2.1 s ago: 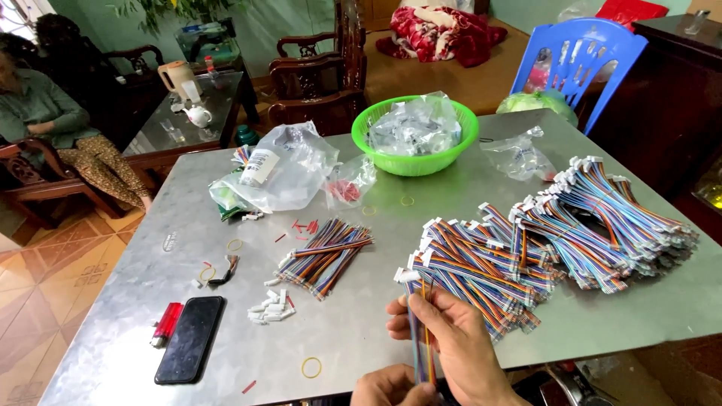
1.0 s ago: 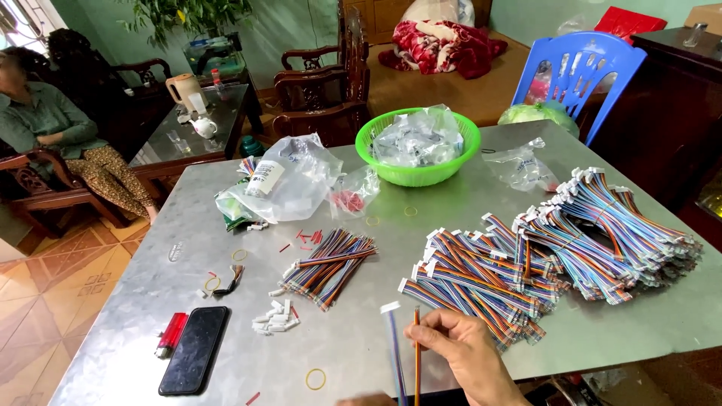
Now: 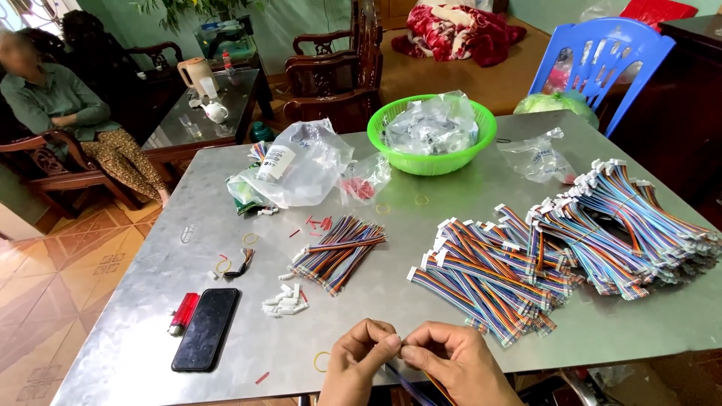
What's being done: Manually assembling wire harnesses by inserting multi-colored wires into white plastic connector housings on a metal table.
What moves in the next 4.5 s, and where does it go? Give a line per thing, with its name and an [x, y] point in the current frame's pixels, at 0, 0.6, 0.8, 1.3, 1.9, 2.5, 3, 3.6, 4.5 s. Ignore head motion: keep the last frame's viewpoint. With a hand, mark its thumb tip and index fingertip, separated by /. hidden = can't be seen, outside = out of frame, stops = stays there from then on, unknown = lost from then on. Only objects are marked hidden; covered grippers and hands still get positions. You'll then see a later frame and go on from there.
rainbow ribbon cable with white connector: [420, 386] [427, 384] [424, 383] [426, 382] [429, 384] [429, 370] [421, 365] [411, 357] [442, 346]
left hand: [398, 340]/[391, 350] [388, 341]/[393, 331] [391, 339]/[395, 328] [395, 341]/[399, 333] [401, 345]/[402, 336] [398, 344]/[399, 333] [397, 344]/[399, 333] [377, 325]/[371, 314] [310, 266]/[327, 266]
right hand: [404, 352]/[404, 358] [415, 342]/[416, 348] [413, 345]/[415, 355] [414, 348]/[417, 356] [415, 348]/[420, 360] [411, 348]/[417, 359] [407, 346]/[410, 356] [404, 362]/[412, 372] [432, 340]/[446, 355]

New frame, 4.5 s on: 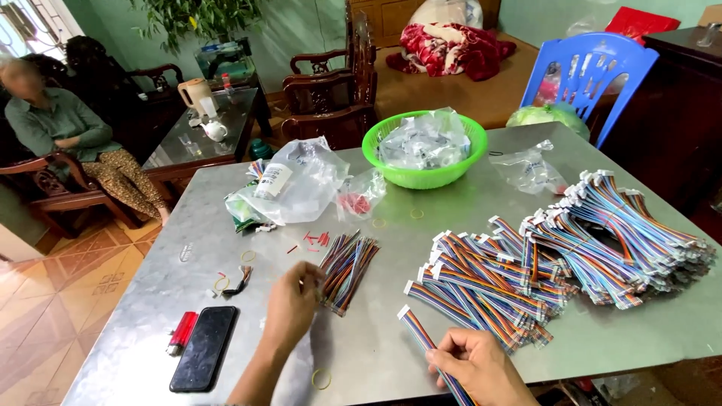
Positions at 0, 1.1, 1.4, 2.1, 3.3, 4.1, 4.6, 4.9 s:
rainbow ribbon cable with white connector: [438, 359] [402, 372] [465, 269] [471, 280] stops
rainbow ribbon cable: [336, 257] [372, 303] [371, 302] [421, 320] [408, 329] [427, 334] [428, 357] [429, 369]
left hand: [307, 281]/[324, 281] [366, 329]/[369, 335] [371, 341]/[366, 331] [424, 375]/[403, 370] [406, 373]/[402, 382] [414, 393]/[402, 395] unknown
right hand: [428, 352]/[442, 367] [393, 382]/[399, 387] [453, 282]/[456, 272] [405, 341]/[421, 355] [409, 363]/[403, 365] [411, 346]/[419, 352] [419, 335]/[430, 340] [417, 337]/[429, 344]

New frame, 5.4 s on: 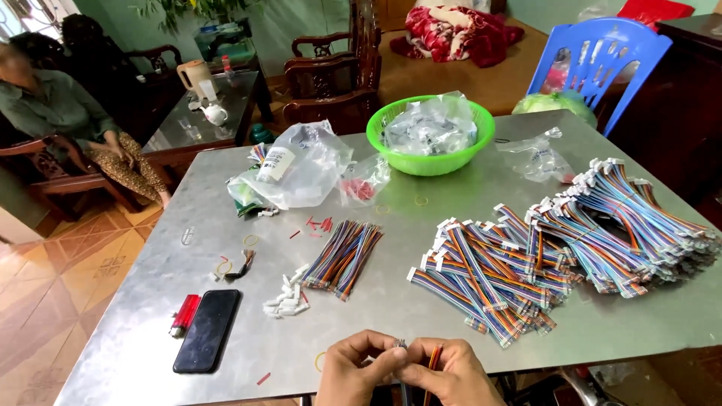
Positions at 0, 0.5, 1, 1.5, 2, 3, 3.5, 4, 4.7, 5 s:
rainbow ribbon cable: [415, 386] [422, 386] [415, 362] [442, 353] [441, 347] [431, 346] [437, 348] stops
white plastic connector housing: hidden hidden hidden [296, 298] [379, 331] [395, 333] [400, 333] [397, 335] [398, 337] [403, 339]
left hand: [405, 351]/[399, 355] [400, 348]/[395, 358] [388, 339]/[384, 345] [306, 306]/[304, 305] [384, 333]/[385, 328] [391, 327]/[399, 318] [395, 340]/[401, 321] [396, 337]/[401, 326] stops
right hand: [394, 366]/[396, 375] [402, 372]/[422, 379] [396, 347]/[400, 360] [421, 338]/[421, 351] [415, 338]/[419, 351] [407, 342]/[406, 352] [415, 342]/[429, 360] [409, 342]/[415, 360] [410, 343]/[414, 357] [411, 344]/[409, 357]

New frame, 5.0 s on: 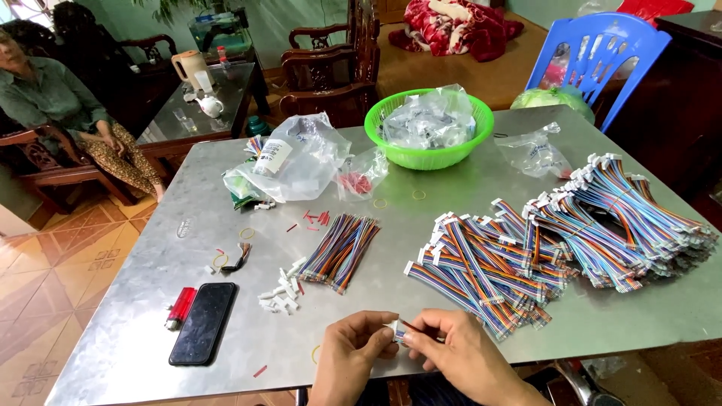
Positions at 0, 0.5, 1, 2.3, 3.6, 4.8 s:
rainbow ribbon cable: [431, 342] [424, 344] [422, 344] [417, 348] [411, 335] [412, 338]
white plastic connector housing: [397, 329] [393, 325] [393, 326] [393, 327] [412, 270] [405, 277]
left hand: [391, 330]/[398, 319] [390, 322]/[395, 338] [387, 323]/[389, 340] [388, 324]/[387, 341] [430, 380]/[425, 391] [418, 367]/[408, 373]
right hand: [404, 334]/[402, 347] [399, 336]/[396, 347] [395, 336]/[395, 348] [391, 342]/[399, 351] [412, 303]/[409, 312] [416, 302]/[415, 312]

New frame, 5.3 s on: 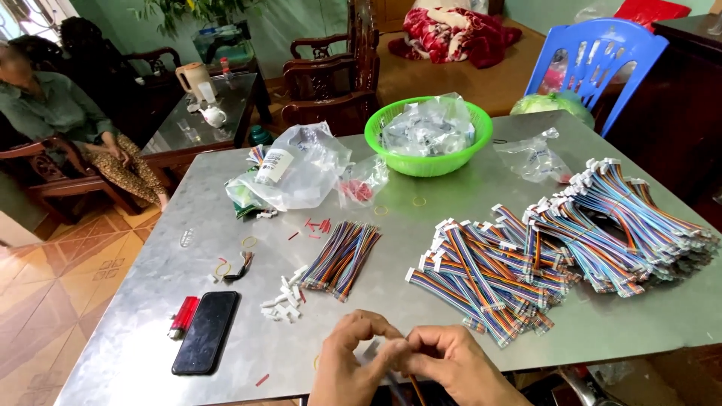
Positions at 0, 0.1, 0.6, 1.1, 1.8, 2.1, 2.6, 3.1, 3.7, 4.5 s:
rainbow ribbon cable: [406, 389] [408, 390] [433, 384] [432, 383] [429, 381] [431, 383] [430, 369] [432, 366] [420, 359] [420, 358]
white plastic connector housing: [403, 309] [402, 314] [398, 338] [392, 339] [399, 338] [401, 338] [397, 335] [398, 335] [401, 337] [378, 326]
left hand: [403, 343]/[398, 343] [401, 341]/[390, 350] [396, 338]/[395, 326] [389, 337]/[393, 329] [396, 340]/[400, 332] [401, 345]/[400, 332] [398, 342]/[398, 329] [397, 341]/[397, 330] [399, 341]/[399, 331] [377, 332]/[376, 323]
right hand: [392, 358]/[401, 370] [395, 364]/[403, 374] [405, 342]/[411, 354] [409, 346]/[409, 352] [412, 344]/[418, 356] [414, 345]/[418, 359] [416, 340]/[417, 352] [412, 335]/[416, 349] [406, 337]/[415, 350] [409, 357]/[415, 364]

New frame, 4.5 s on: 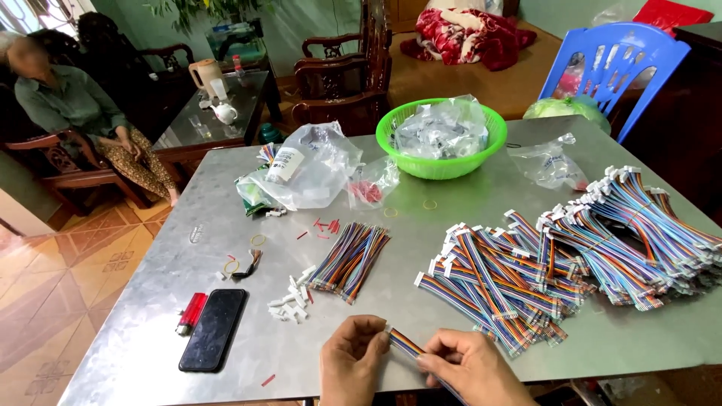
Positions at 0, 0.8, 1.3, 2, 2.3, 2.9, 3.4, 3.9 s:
rainbow ribbon cable: [429, 364] [443, 359] [450, 358] [487, 275] stops
white plastic connector housing: [386, 329] [407, 315] [413, 314] [456, 228] stops
rainbow ribbon cable: hidden [349, 245] [366, 268] [406, 301] [411, 315] [432, 331] [436, 349] [439, 367]
left hand: [385, 335]/[385, 326] [324, 256]/[330, 269] [375, 303]/[370, 304] [410, 345]/[406, 354] [414, 349]/[407, 362] [419, 375]/[415, 383] unknown
right hand: [417, 363]/[423, 370] [434, 344]/[443, 359] [441, 343]/[454, 358] [419, 335]/[416, 336] [416, 342]/[418, 352] [411, 349]/[414, 353] [420, 330]/[425, 338] [416, 345]/[425, 355]

